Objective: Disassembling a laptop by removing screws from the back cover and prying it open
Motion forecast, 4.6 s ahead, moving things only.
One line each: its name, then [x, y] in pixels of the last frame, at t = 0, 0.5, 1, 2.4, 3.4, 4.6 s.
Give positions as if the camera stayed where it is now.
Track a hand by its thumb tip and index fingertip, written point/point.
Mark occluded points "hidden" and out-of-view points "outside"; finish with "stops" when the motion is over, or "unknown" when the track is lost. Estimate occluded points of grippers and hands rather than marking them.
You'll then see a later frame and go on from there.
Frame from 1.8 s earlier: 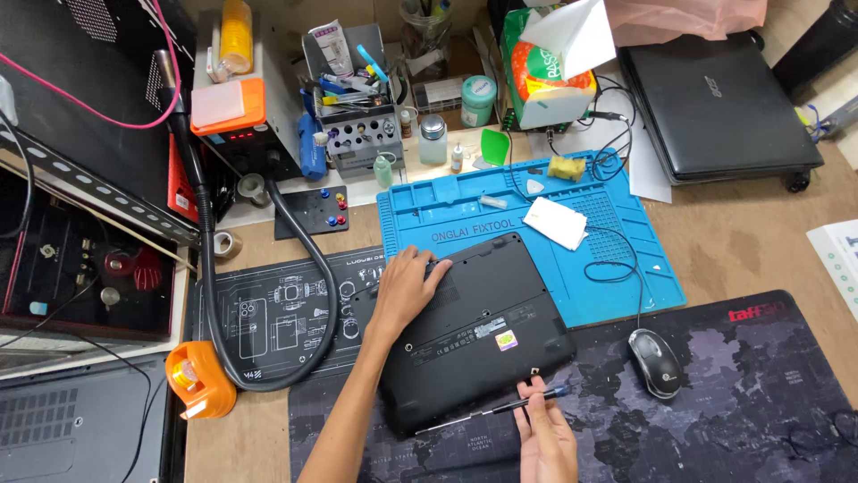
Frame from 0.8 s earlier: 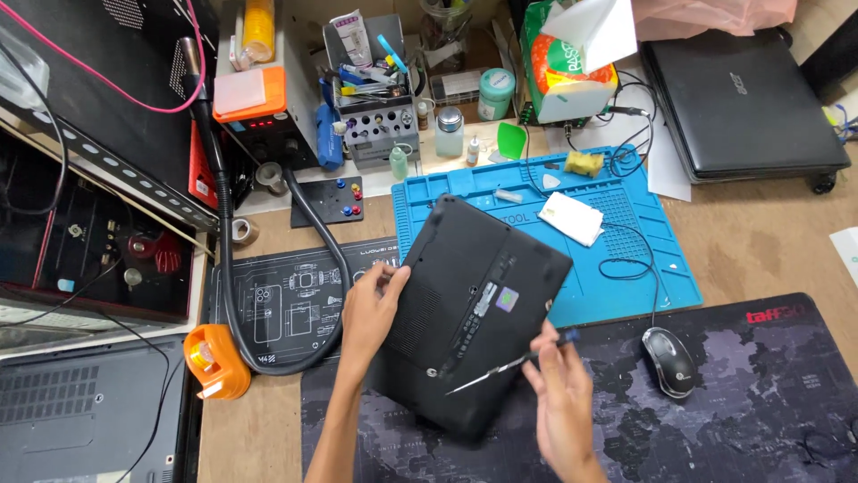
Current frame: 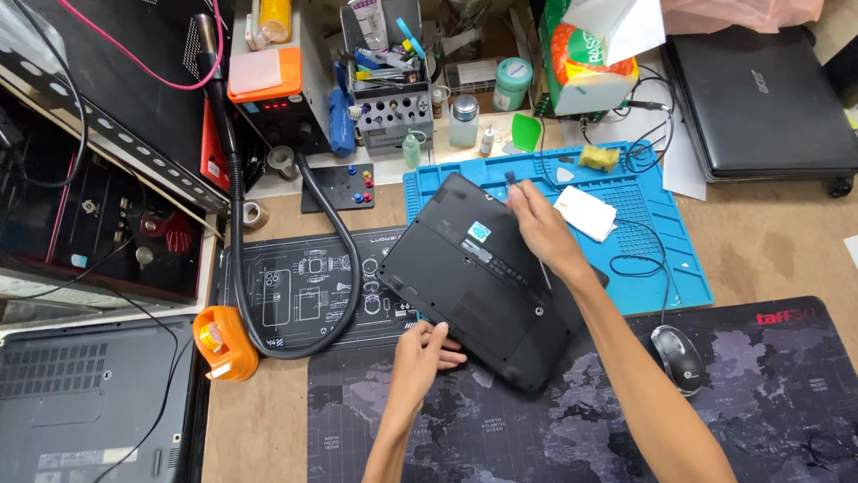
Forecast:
black-handled precision screwdriver: [528, 228] [482, 218] [551, 236] [549, 254] [563, 264] [574, 280]
left hand: [444, 323]/[445, 343] [455, 338]/[458, 358] [448, 339]/[458, 359] [435, 200]/[434, 199] [392, 217]/[396, 227] [405, 264]/[408, 270]
right hand: [511, 188]/[516, 213] [473, 209]/[487, 230] [550, 193]/[537, 214] [576, 238]/[564, 243] [600, 250]/[586, 255] [610, 276]/[594, 277]

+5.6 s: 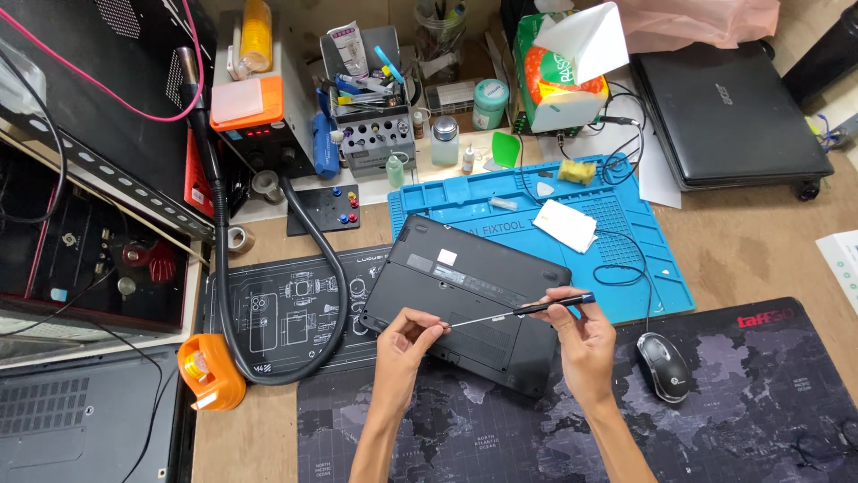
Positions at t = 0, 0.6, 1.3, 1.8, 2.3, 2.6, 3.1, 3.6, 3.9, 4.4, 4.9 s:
black-handled precision screwdriver: [527, 310] [528, 309] [528, 308] [530, 308] [540, 309] [540, 301] [540, 266] [477, 209] [420, 199] [444, 200] [442, 203]
left hand: [440, 326]/[438, 324] [442, 326]/[443, 324] [434, 310]/[418, 282] [391, 296]/[383, 282] [390, 321]/[388, 309] [384, 317]/[383, 307] [404, 272]/[399, 249] [405, 246]/[396, 220] [404, 246]/[394, 220] [405, 250]/[399, 228] [405, 249]/[399, 227]
right hand: [555, 307]/[548, 295] [556, 305]/[550, 295] [560, 305]/[554, 296] [562, 305]/[556, 297] [571, 304]/[565, 297] [571, 298]/[566, 289] [571, 260]/[581, 246] [488, 206]/[524, 182] [428, 193]/[431, 165] [451, 191]/[458, 163] [439, 194]/[455, 173]

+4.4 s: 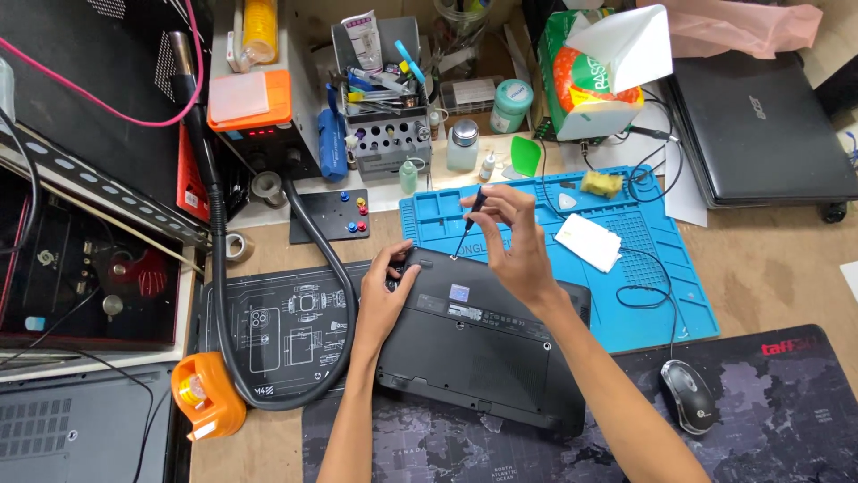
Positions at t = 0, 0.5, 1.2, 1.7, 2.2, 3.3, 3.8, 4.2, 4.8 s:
right hand: [475, 213]/[486, 185] [461, 216]/[481, 195] [460, 215]/[479, 197] [457, 214]/[467, 195] [461, 213]/[467, 195] [460, 221]/[480, 203] [460, 226]/[477, 206] [460, 223]/[473, 207] [461, 223]/[468, 206]

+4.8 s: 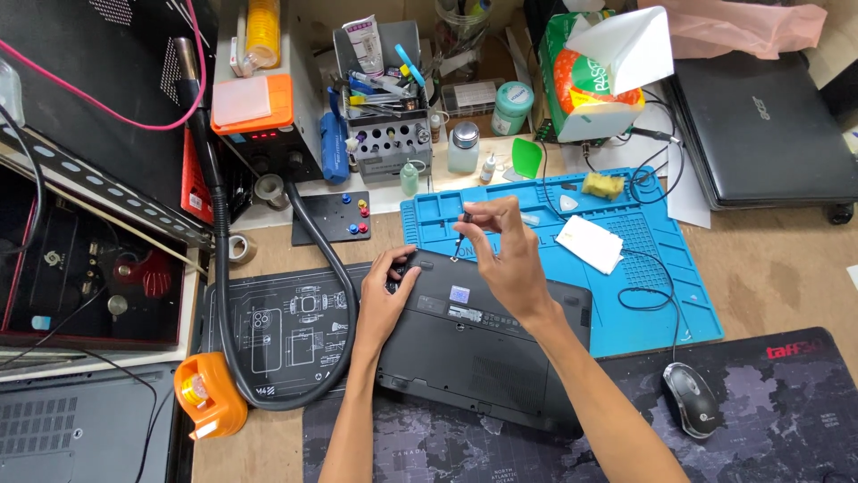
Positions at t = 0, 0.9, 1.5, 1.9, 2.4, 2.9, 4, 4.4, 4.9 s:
black-handled precision screwdriver: [461, 235] [465, 226] [533, 284] stops
left hand: [416, 268]/[414, 246] [416, 269]/[415, 248] [418, 289]/[420, 268] [430, 261]/[432, 246] [434, 231]/[432, 228] [435, 227]/[434, 228] [430, 227]/[431, 225] [429, 227]/[430, 223] [430, 229]/[431, 216]
right hand: [462, 225]/[469, 208] [456, 231]/[473, 195] [528, 274]/[535, 246] stops

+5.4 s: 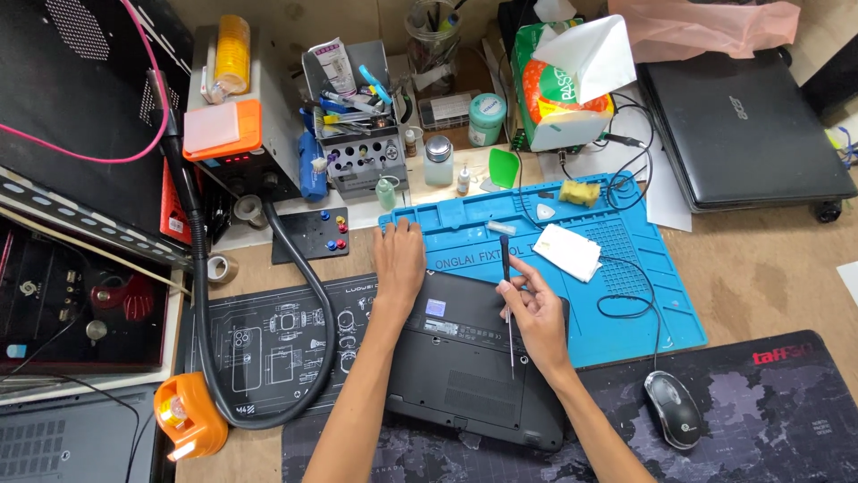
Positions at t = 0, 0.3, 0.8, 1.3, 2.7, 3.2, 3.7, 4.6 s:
black-handled precision screwdriver: [508, 298] [509, 297] [509, 297] [513, 298] [521, 280] [522, 279] [524, 280] [491, 310]
left hand: [414, 242]/[414, 233] [417, 240]/[416, 229] [415, 239]/[413, 241] [420, 270]/[429, 284] [442, 303]/[452, 302] [444, 304]/[453, 301] [450, 307]/[455, 302] [371, 408]/[355, 367]
right hand: [504, 286]/[510, 257] [503, 285]/[509, 257] [505, 285]/[511, 257] [512, 286]/[518, 258] [534, 277]/[541, 264] [535, 277]/[542, 262] [537, 277]/[543, 266] [507, 304]/[548, 259]

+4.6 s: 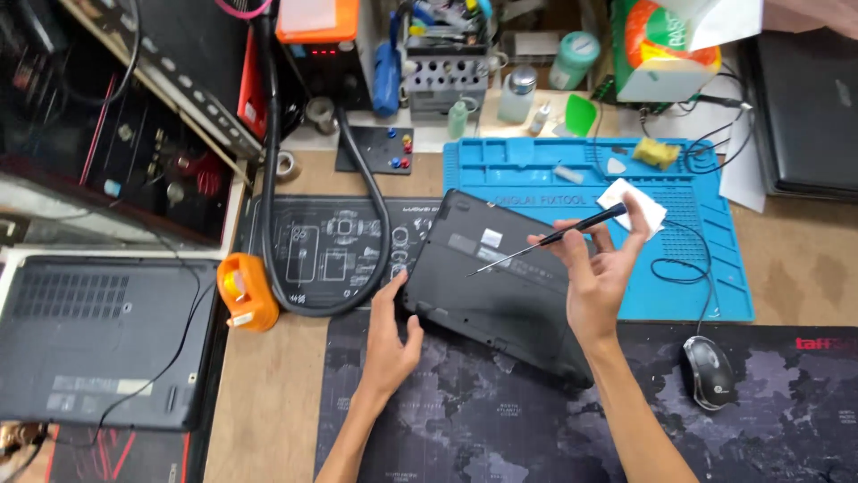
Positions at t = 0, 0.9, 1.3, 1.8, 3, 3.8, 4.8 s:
black-handled precision screwdriver: [552, 237] [413, 285] [394, 281] [448, 282] [478, 320] [479, 323] [466, 325]
left hand: [412, 316]/[404, 276] [416, 330]/[389, 271] [416, 330]/[390, 270] [416, 328]/[399, 275] [417, 327]/[411, 277] [470, 326]/[470, 317] [458, 326]/[464, 325]
right hand: [573, 232]/[622, 196] [415, 294]/[425, 275] [391, 295]/[398, 272] [454, 285]/[464, 261] [475, 326]/[482, 319] [474, 341]/[495, 324] [468, 341]/[469, 330]

